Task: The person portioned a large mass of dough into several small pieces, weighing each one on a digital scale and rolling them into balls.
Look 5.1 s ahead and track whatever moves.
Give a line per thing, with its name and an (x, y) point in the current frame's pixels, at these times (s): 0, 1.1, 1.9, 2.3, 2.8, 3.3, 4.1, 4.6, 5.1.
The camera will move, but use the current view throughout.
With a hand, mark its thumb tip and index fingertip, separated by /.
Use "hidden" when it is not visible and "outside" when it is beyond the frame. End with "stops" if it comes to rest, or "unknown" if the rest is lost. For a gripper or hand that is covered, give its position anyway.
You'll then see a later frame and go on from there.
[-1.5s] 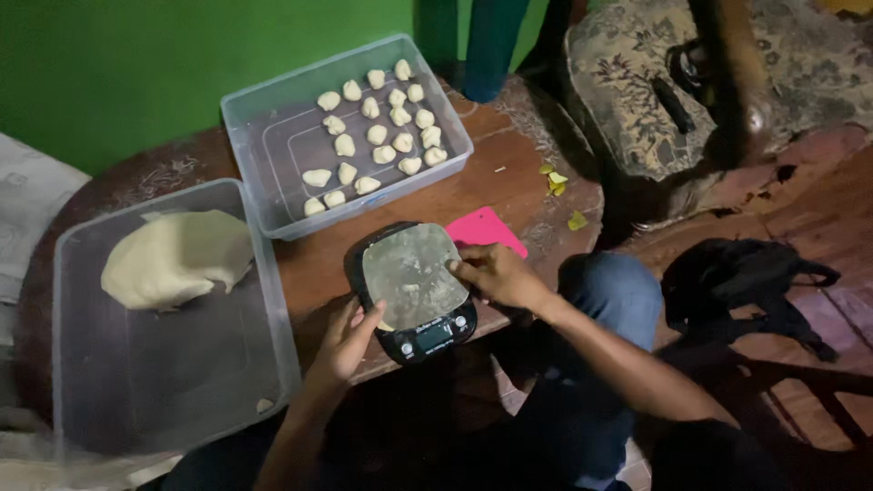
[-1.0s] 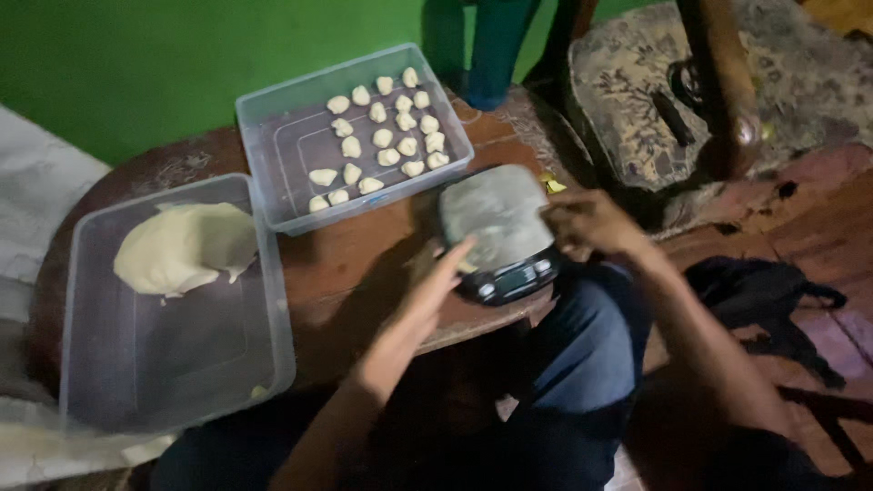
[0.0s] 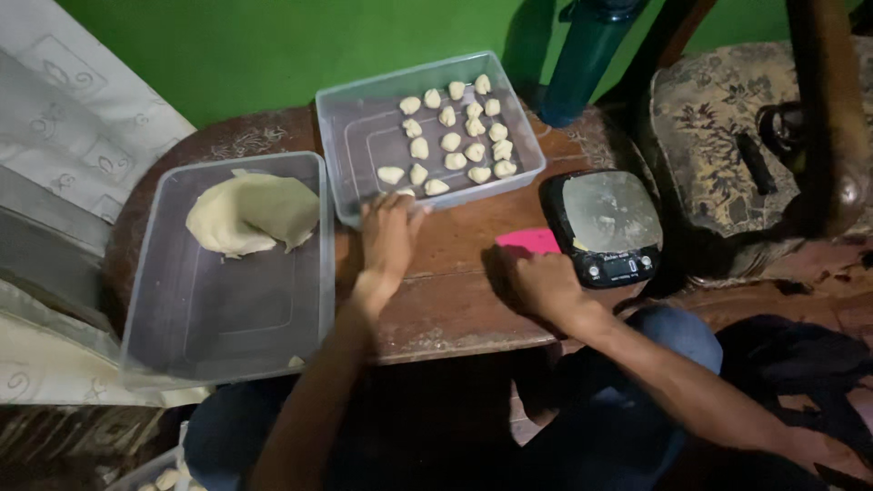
pink dough scraper: (529, 244) (553, 258) stops
clear plastic tray of dough balls: (431, 139) (456, 247) (446, 264) stops
small dough ball: hidden hidden (430, 224) (424, 213) (407, 225) (403, 218) (421, 231) (419, 239) (416, 242)
left hand: (431, 212)/(420, 212) (516, 359)/(507, 348) (434, 233)/(434, 214) (414, 221)/(412, 200) (401, 221)/(405, 208) (400, 218)/(406, 202) (399, 222)/(436, 229) (414, 226)/(442, 240) (408, 233)/(433, 266)
right hand: (518, 280)/(531, 280) (548, 237)/(552, 235) (434, 219)/(415, 205) (423, 217)/(416, 195) (405, 238)/(393, 211) (410, 237)/(400, 199) (418, 239)/(412, 222) (418, 244)/(407, 224) (414, 251)/(405, 208)

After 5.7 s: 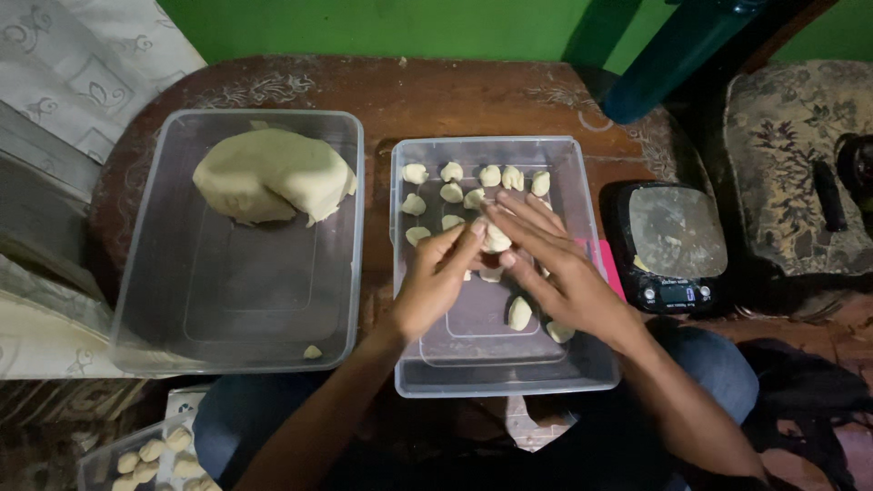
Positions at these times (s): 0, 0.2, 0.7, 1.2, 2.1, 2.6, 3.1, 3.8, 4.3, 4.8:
small dough ball: (495, 239) (504, 249) (507, 252) (484, 248) (493, 233) (474, 305) (420, 362) stops
small dough ball: (459, 272) (459, 272) (459, 272) (459, 272) (459, 272) (459, 272) (459, 272) (458, 276) (458, 278) (497, 229)
left hand: (491, 226)/(509, 250) (485, 242)/(515, 248) (497, 245)/(517, 237) (472, 230)/(504, 239) (469, 237)/(485, 224) (415, 197)/(437, 207) (413, 197)/(437, 208) (413, 195)/(438, 203) (459, 217)/(462, 210) (492, 248)/(500, 213)
right hand: (502, 259)/(487, 214) (495, 267)/(496, 233) (491, 262)/(487, 229) (489, 261)/(472, 237) (456, 253)/(468, 205) (451, 337)/(457, 312) (415, 370)/(398, 360) (443, 291)/(451, 276) (465, 295)/(469, 291) (502, 223)/(486, 205)

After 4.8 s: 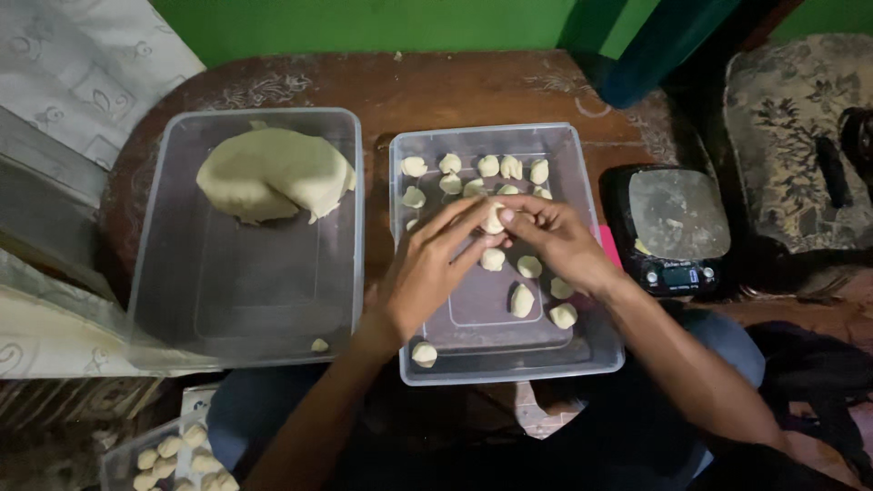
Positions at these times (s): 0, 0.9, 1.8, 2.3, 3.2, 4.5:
small dough ball: (494, 218) (487, 231) (492, 234) (506, 297) hidden outside
left hand: (488, 237)/(494, 202) (478, 218)/(481, 196) (471, 216)/(483, 181) (499, 257)/(491, 205) (487, 406)/(504, 352) (552, 456)/(554, 388)
right hand: (498, 213)/(482, 195) (476, 254)/(473, 209) (487, 250)/(475, 220) (510, 260)/(492, 239) (521, 364)/(479, 350) (548, 414)/(549, 378)

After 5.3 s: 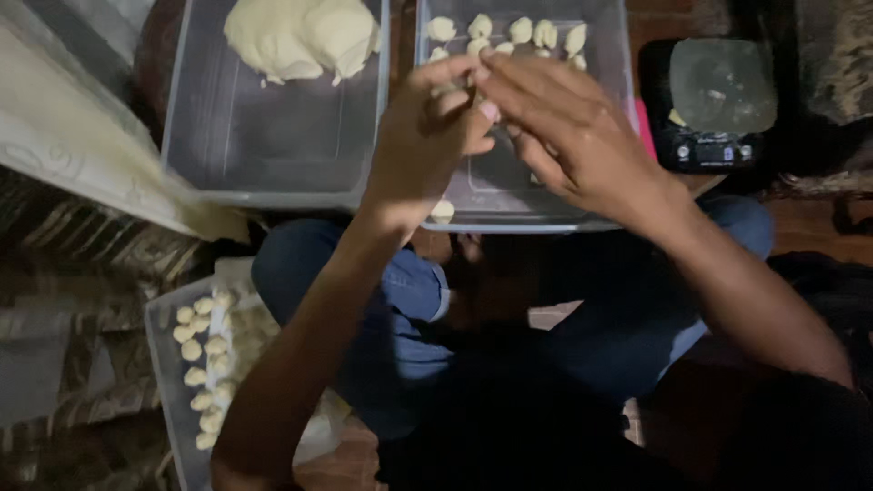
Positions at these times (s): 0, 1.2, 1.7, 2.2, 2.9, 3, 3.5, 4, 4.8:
small dough ball: (480, 93) (520, 91) (524, 66) (542, 56) (511, 63) (507, 69) (491, 59) (477, 68) (473, 104)
left hand: (490, 107)/(476, 62) (529, 81)/(515, 76) (530, 91)/(532, 32) (543, 72)/(549, 22) (502, 70)/(509, 14) (498, 79)/(503, 21) (481, 62)/(486, 45) (471, 73)/(482, 64) (434, 61)/(438, 49)
right hand: (518, 122)/(482, 78) (529, 95)/(512, 52) (530, 82)/(525, 38) (543, 54)/(515, 25) (520, 83)/(518, 48) (512, 92)/(515, 56) (498, 75)/(492, 50) (490, 87)/(470, 47) (466, 126)/(459, 102)

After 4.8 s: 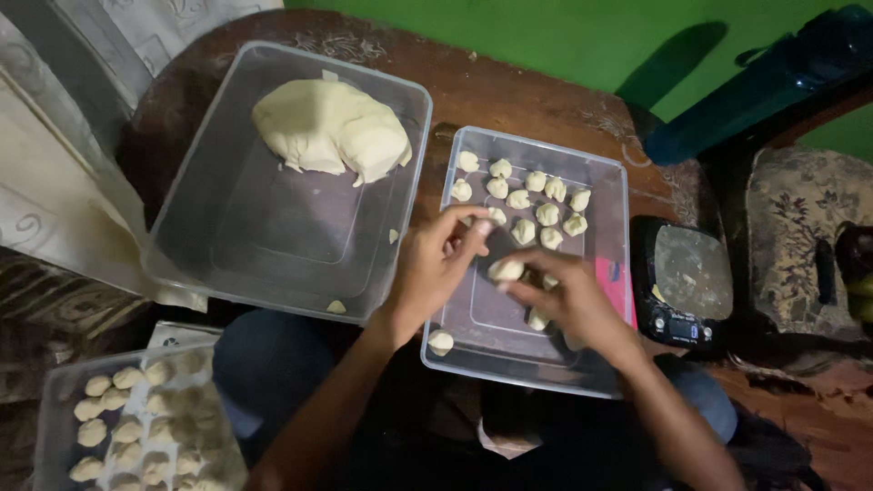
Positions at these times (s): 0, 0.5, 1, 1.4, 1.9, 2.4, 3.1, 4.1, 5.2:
small dough ball: (507, 270) (446, 306) stops
small dough ball: hidden hidden (489, 251) (524, 248) (519, 249) (516, 246) (529, 254) (526, 258) (532, 254)
left hand: (486, 232)/(489, 218) (474, 216)/(485, 210) (497, 234)/(504, 219) (535, 256)/(550, 230) (542, 248)/(533, 216) (525, 233)/(533, 228) (551, 268)/(553, 240) (533, 248)/(541, 288) (551, 263)/(560, 245)
right hand: (500, 293)/(498, 268) (467, 284)/(465, 276) (483, 274)/(489, 250) (535, 245)/(522, 228) (537, 266)/(534, 236) (536, 269)/(532, 234) (545, 266)/(538, 235) (524, 280)/(530, 234) (543, 267)/(541, 238)

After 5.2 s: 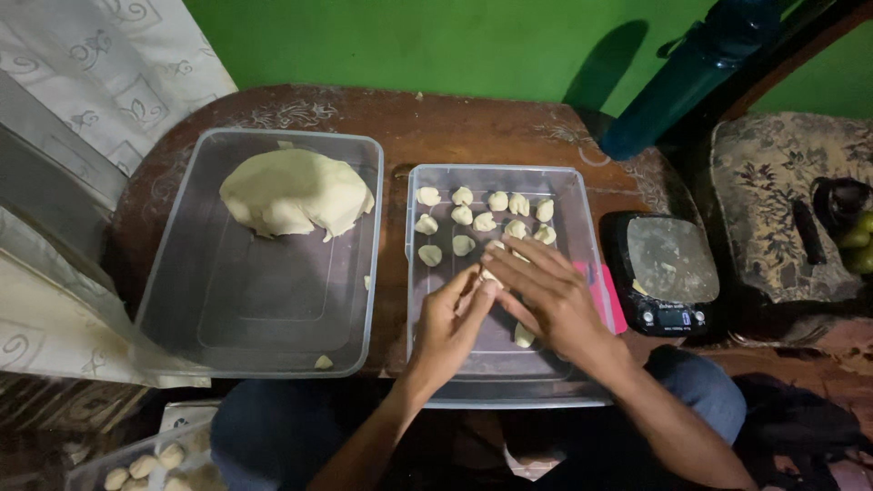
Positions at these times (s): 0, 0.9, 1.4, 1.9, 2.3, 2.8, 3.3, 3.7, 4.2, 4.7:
small dough ball: (490, 277) (472, 281) (444, 290) (420, 314) (418, 312) (419, 312) (419, 312) (419, 312) hidden hidden
small dough ball: (430, 255) (430, 255) hidden hidden hidden hidden hidden hidden (461, 268) (493, 250)
left hand: (498, 286)/(507, 266) (480, 269)/(479, 263) (396, 245)/(402, 218) (393, 248)/(413, 234) (391, 246)/(415, 236) (393, 246)/(416, 237) (394, 244)/(414, 235) (418, 257)/(424, 239) (455, 275)/(461, 252) (480, 251)/(489, 223)
right hand: (494, 290)/(484, 264) (478, 317)/(468, 273) (434, 304)/(427, 282) (430, 329)/(416, 303) (424, 347)/(417, 336) (421, 328)/(426, 321) (429, 278)/(428, 267) (430, 277)/(421, 256) (469, 287)/(461, 256) (514, 270)/(489, 253)

